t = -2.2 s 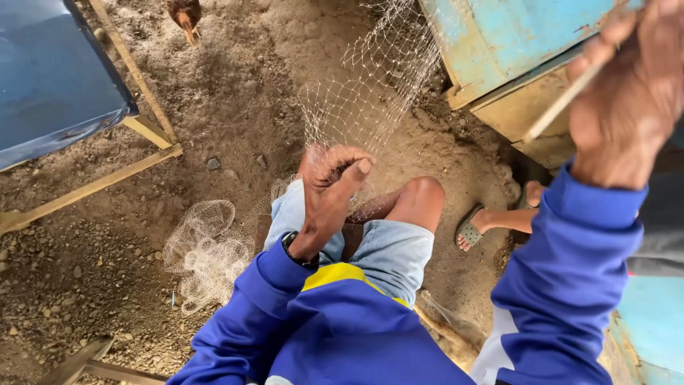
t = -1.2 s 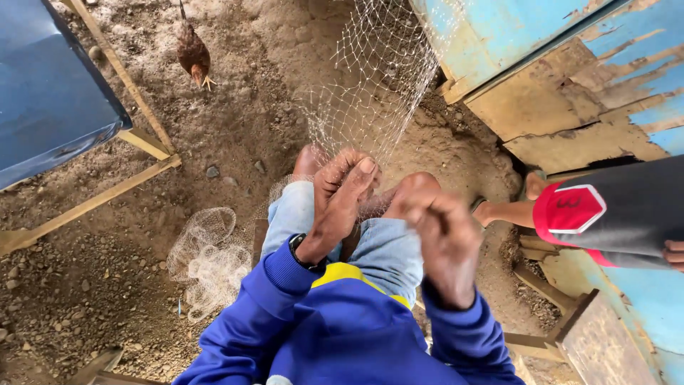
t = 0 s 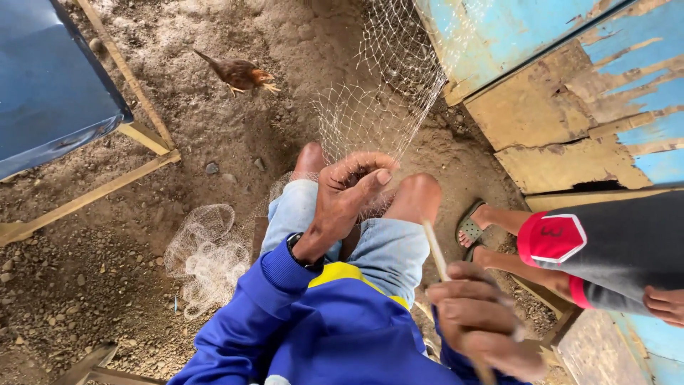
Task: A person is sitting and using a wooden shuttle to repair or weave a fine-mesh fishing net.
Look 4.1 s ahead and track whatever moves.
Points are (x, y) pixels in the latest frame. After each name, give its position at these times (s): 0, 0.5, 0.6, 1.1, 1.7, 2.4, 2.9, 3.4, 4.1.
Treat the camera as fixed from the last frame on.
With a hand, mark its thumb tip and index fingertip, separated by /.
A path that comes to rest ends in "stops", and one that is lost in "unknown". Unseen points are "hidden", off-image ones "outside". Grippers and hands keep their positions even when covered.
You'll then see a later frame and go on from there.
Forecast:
wooden netting shuttle: (454, 294) (493, 293) (493, 297) (585, 318) (517, 221) (451, 126) (459, 104) stops
white fine-mesh fishing net: (385, 94) (383, 95) (383, 96) (383, 98) (388, 98) (356, 78) (351, 78) (355, 82) (360, 84)
left hand: (388, 173)/(393, 167) (388, 170)/(388, 171) (388, 171)/(389, 165) (390, 171)/(392, 167) (392, 174)/(393, 172) (351, 154)/(361, 153) (347, 158)/(359, 158) (353, 160)/(363, 162) (355, 163)/(364, 163)
right hand: (449, 330)/(452, 320) (485, 308)/(487, 280) (496, 306)/(489, 286) (619, 323)/(570, 308) (630, 296)/(667, 248) (440, 126)/(434, 120) (430, 115)/(421, 111) (442, 116)/(432, 111) (435, 123)/(427, 118)

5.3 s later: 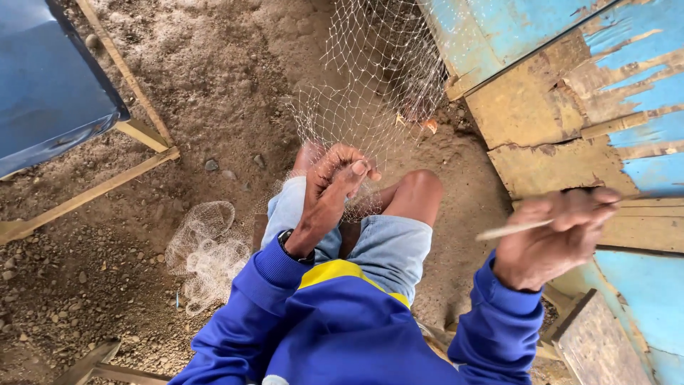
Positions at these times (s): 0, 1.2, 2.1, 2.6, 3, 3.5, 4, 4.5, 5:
wooden netting shuttle: (556, 220) (418, 307) (291, 304) (380, 219) (435, 168) (423, 166) (420, 164) (477, 231) (453, 126)
white fine-mesh fishing net: (369, 91) (379, 103) (381, 101) (375, 92) stops
left hand: (362, 166)/(362, 170) (378, 185)/(382, 180) (379, 188)/(377, 187) (374, 174)/(377, 175) (385, 170)/(379, 171) (380, 169)/(377, 171) (384, 174)/(379, 176) (382, 165)/(376, 164) (389, 171)/(386, 168)
right hand: (599, 219)/(613, 198) (422, 277)/(411, 273) (297, 300)/(280, 298) (397, 268)/(396, 269) (424, 169)/(419, 168) (412, 165)/(410, 163) (410, 163)/(407, 160) (484, 253)/(498, 241) (428, 151)/(416, 143)

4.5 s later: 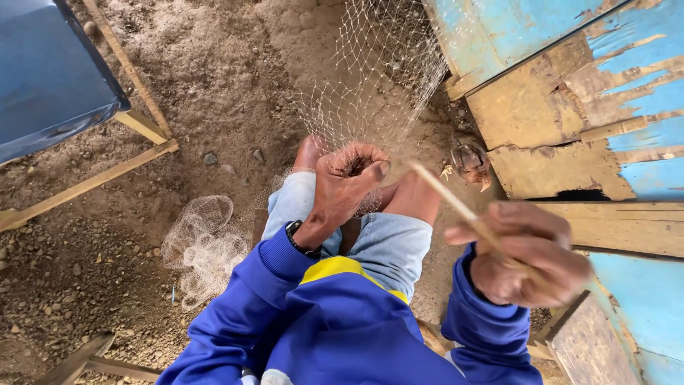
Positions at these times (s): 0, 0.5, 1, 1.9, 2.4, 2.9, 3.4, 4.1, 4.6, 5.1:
wooden netting shuttle: (486, 233) (462, 127) (426, 194) (384, 284) (376, 283) (371, 275) (383, 280) (427, 288) (329, 346) (387, 246)
white fine-mesh fishing net: (376, 88) (381, 90) (382, 90) (385, 89) (397, 103) (398, 111) (399, 112) (397, 103) (390, 100) (371, 93)
left hand: (389, 164)/(382, 163) (396, 170)/(392, 167) (390, 165)/(390, 164) (388, 175)/(388, 169) (391, 189)/(391, 189) (387, 196)/(390, 196) (385, 196)/(391, 195) (394, 190)/(396, 188) (390, 189)/(391, 186) (376, 178)/(379, 180)
right hand: (494, 256)/(507, 244) (436, 152)/(425, 143) (404, 222)/(404, 221) (374, 287)/(364, 279) (369, 283)/(361, 277) (363, 275)/(358, 270) (373, 279)/(368, 272) (437, 289)/(436, 279) (340, 341)/(323, 336) (423, 286)/(411, 279)

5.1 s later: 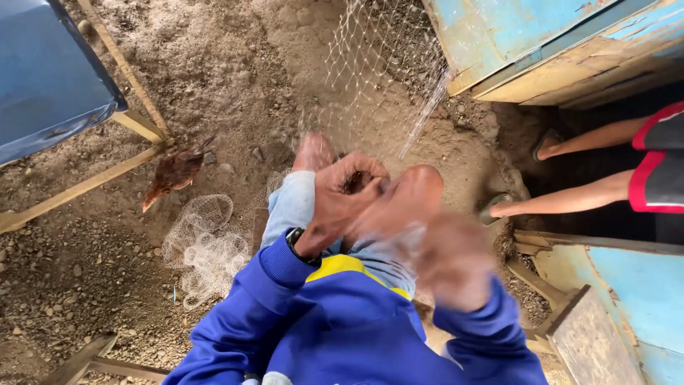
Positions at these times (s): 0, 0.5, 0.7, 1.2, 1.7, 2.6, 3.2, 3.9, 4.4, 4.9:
wooden netting shuttle: (393, 248) (440, 167) (438, 165) (412, 155) (378, 299) (401, 172) (408, 179) (429, 189) (422, 191) (419, 192)
white fine-mesh fishing net: (376, 94) (383, 94) (381, 95) (386, 94) (382, 87) (363, 57) (408, 77) (417, 97) (407, 105) (408, 109)
left hand: (380, 180)/(384, 181) (403, 180)/(394, 181) (397, 181)/(388, 181) (400, 172)/(394, 178) (386, 170)/(388, 173) (369, 133)/(379, 127) (378, 163)/(370, 141) (399, 380)/(396, 375) (423, 367)/(420, 369) (467, 384)/outside
right hand: (430, 288)/(417, 281) (434, 169)/(429, 167) (430, 167)/(427, 164) (398, 229)/(394, 220) (382, 285)/(354, 286) (375, 159)/(369, 147) (376, 153)/(390, 157) (406, 166)/(412, 165) (399, 166)/(406, 164) (395, 169)/(403, 164)

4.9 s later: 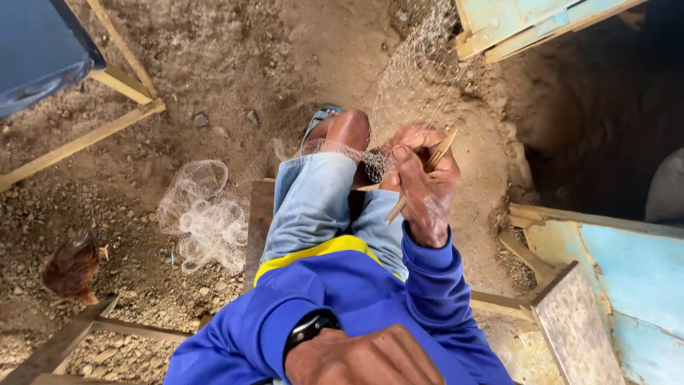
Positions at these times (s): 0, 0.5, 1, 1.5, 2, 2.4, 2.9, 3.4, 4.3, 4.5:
wooden netting shuttle: (423, 174) (425, 170) (437, 174) (434, 175) (448, 170) (430, 168) (430, 171) (431, 192) (430, 160) (429, 154)
white fine-mesh fishing net: (417, 80) (421, 59) (444, 47) (462, 17) (423, 10) (417, 21) (410, 27) (418, 16) (412, 10) (409, 1)
left hand: (462, 378)/(440, 377) (377, 361)/(382, 358) (345, 149)/(355, 143) (429, 89)/(443, 89) (404, 77)/(413, 73) (399, 83)/(404, 80) (388, 91)/(394, 91) (395, 97)/(399, 102) (391, 90)/(398, 100) (388, 86)/(395, 94)
right hand: (399, 148)/(408, 142) (400, 144)/(408, 140) (413, 149)/(418, 143) (406, 147)/(418, 141) (419, 147)/(428, 145) (397, 150)/(402, 145) (395, 150)/(402, 145) (427, 156)/(424, 148) (447, 155)/(450, 150) (422, 153)/(424, 148)

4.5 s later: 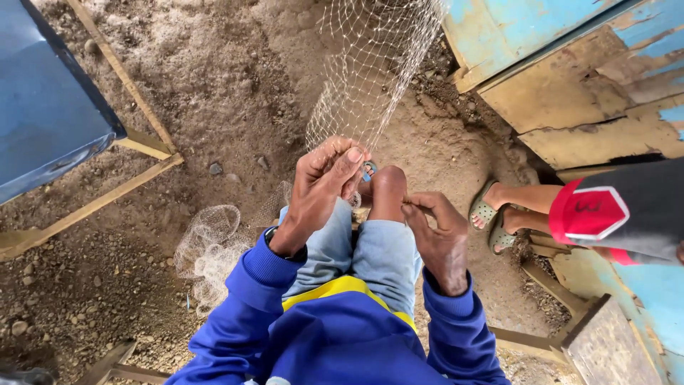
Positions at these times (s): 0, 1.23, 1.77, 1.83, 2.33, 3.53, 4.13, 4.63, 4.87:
wooden netting shuttle: (411, 205) (412, 194) (387, 219) (386, 216) (384, 192) (389, 230) (386, 179) (383, 183) (390, 169)
white fine-mesh fishing net: (369, 77) (377, 80) (379, 84) (377, 85) (390, 91) (371, 84) (374, 88) (376, 90) (370, 88)
left hand: (357, 151)/(367, 156) (371, 148)/(379, 152) (374, 154)/(383, 156) (374, 157)/(383, 158) (386, 170)/(389, 170) (372, 168)/(377, 161) (362, 167)/(371, 162) (368, 169)/(377, 168) (368, 167)/(377, 162)
right hand: (404, 204)/(406, 199) (404, 194)/(409, 188) (380, 191)/(383, 190) (386, 190)/(387, 190) (413, 168)/(414, 166) (405, 215)/(403, 204) (385, 182)/(382, 174) (391, 184)/(390, 175) (386, 179)/(387, 168)

